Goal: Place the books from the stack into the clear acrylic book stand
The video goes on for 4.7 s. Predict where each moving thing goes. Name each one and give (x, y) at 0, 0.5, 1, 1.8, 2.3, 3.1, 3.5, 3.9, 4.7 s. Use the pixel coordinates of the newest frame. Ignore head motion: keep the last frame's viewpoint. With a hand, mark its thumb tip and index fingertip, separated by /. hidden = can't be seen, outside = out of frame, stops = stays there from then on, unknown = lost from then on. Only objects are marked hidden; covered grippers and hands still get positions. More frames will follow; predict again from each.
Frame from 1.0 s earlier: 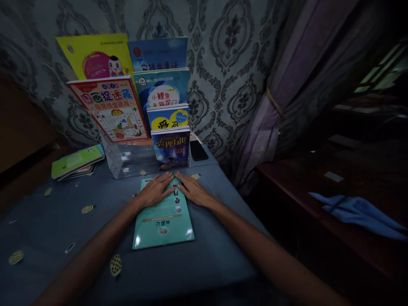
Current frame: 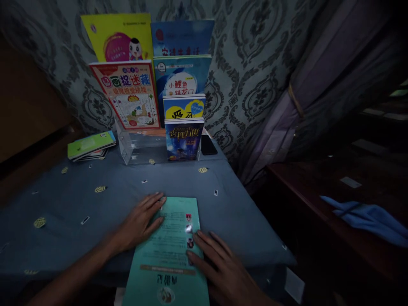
teal Journey to the West book: (170, 251) (167, 246) (170, 177) (174, 192) stops
left hand: (161, 217)/(167, 198) (154, 203)/(166, 203) (139, 172)/(149, 174) (158, 174)/(159, 172) (161, 172)/(164, 167) (181, 174)/(184, 166) (187, 180)/(192, 173) (189, 187)/(196, 180) (195, 221)/(212, 218)
right hand: (204, 278)/(187, 253) (203, 250)/(187, 231) (194, 169)/(200, 184) (193, 174)/(194, 181) (171, 177)/(166, 168) (191, 165)/(185, 159) (191, 165)/(184, 160) (189, 167)/(183, 162) (186, 174)/(182, 166)

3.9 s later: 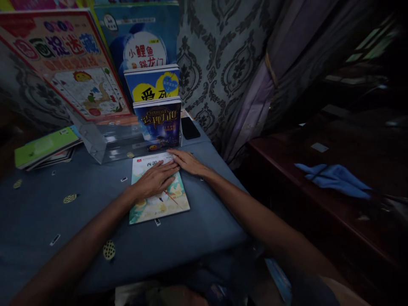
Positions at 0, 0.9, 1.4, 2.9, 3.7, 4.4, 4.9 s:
left hand: (174, 177)/(180, 169) (183, 213)/(200, 206) (178, 214)/(198, 205) (140, 167)/(145, 161) (140, 168)/(145, 160) (140, 169)/(144, 161) (130, 158)/(136, 153)
right hand: (172, 156)/(165, 151) (170, 164)/(164, 155) (170, 173)/(164, 161) (168, 165)/(163, 156) (183, 205)/(169, 194) (136, 251)/(122, 229) (135, 196)/(124, 190)

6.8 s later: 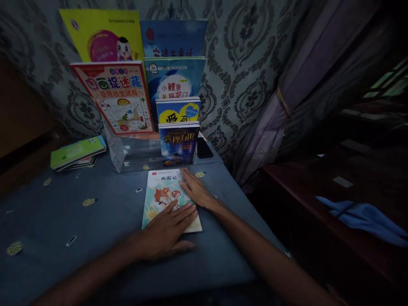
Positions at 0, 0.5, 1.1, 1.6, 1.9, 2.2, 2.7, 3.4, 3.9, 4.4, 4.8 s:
teal Journey to the West book: (170, 200) (170, 202) (169, 203) (159, 213) (155, 215) (154, 215) (155, 214) (151, 203) (151, 198) (154, 190) (156, 183)
left hand: (194, 247)/(200, 213) (156, 189)/(152, 177) (148, 178)/(148, 174) (147, 176)/(150, 176) (146, 177)/(146, 174) (148, 183)/(151, 177) (146, 179)/(145, 171) (137, 176)/(141, 174) (132, 172)/(141, 171) (132, 171)/(145, 169) (130, 171)/(136, 169)
right hand: (180, 182)/(178, 171) (178, 187)/(179, 176) (177, 181)/(178, 168) (178, 175)/(179, 169) (179, 176)/(176, 173) (180, 176)/(178, 173) (176, 189)/(174, 182) (172, 205)/(165, 196) (171, 199)/(164, 187) (174, 186)/(170, 173) (178, 184)/(172, 165)

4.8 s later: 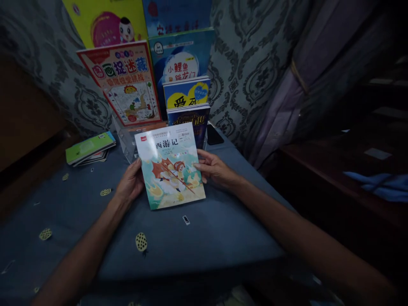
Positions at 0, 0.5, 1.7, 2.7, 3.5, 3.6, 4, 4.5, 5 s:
teal Journey to the West book: (171, 167) (171, 160) (181, 192) stops
left hand: (144, 158)/(149, 156) (138, 165)/(149, 163) (166, 179)/(166, 171) (184, 175)/(187, 165) (211, 208)/(210, 183) (210, 207)/(210, 184) (186, 179)/(185, 168) (170, 175)/(170, 166) (170, 175)/(171, 165)
right hand: (193, 167)/(185, 151) (196, 167)/(189, 161) (187, 181)/(175, 179) (194, 161)/(185, 154) (192, 164)/(185, 159) (191, 165)/(184, 160) (188, 168)/(184, 161) (174, 177)/(167, 168) (188, 170)/(180, 162)

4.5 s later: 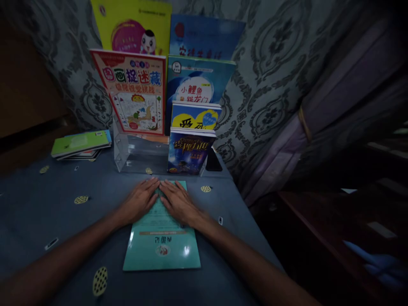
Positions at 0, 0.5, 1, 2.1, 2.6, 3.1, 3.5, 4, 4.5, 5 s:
left hand: (157, 194)/(160, 183) (157, 194)/(161, 182) (160, 197)/(168, 187) (180, 196)/(186, 187) (185, 224)/(191, 211) (186, 274)/(201, 252) (182, 274)/(200, 269) (156, 292)/(180, 269) (149, 234)/(158, 205) (152, 203)/(156, 185)
right hand: (161, 198)/(156, 186) (177, 194)/(172, 182) (181, 195)/(175, 184) (190, 189)/(182, 178) (186, 190)/(181, 181) (181, 199)/(179, 185) (184, 225)/(178, 205) (189, 253)/(181, 222) (188, 256)/(181, 224) (162, 231)/(159, 202)

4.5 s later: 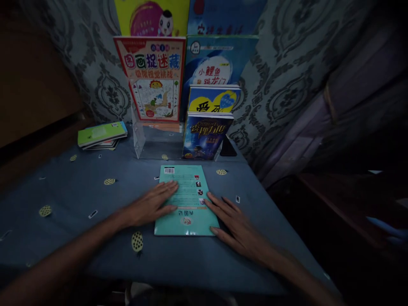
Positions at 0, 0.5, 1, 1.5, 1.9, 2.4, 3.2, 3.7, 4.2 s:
left hand: (175, 208)/(180, 185) (174, 184)/(175, 169) (175, 183)/(176, 169) (185, 227)/(195, 202) (182, 240)/(196, 208) (181, 238)/(196, 210) (180, 241)/(195, 211) (181, 183)/(184, 170) (181, 183)/(183, 170)
right hand: (211, 226)/(204, 199) (186, 206)/(181, 182) (187, 179)/(187, 165) (188, 179)/(186, 165) (188, 178)/(186, 165) (189, 177)/(185, 166) (215, 240)/(198, 221) (211, 235)/(197, 217) (192, 175)/(186, 167)

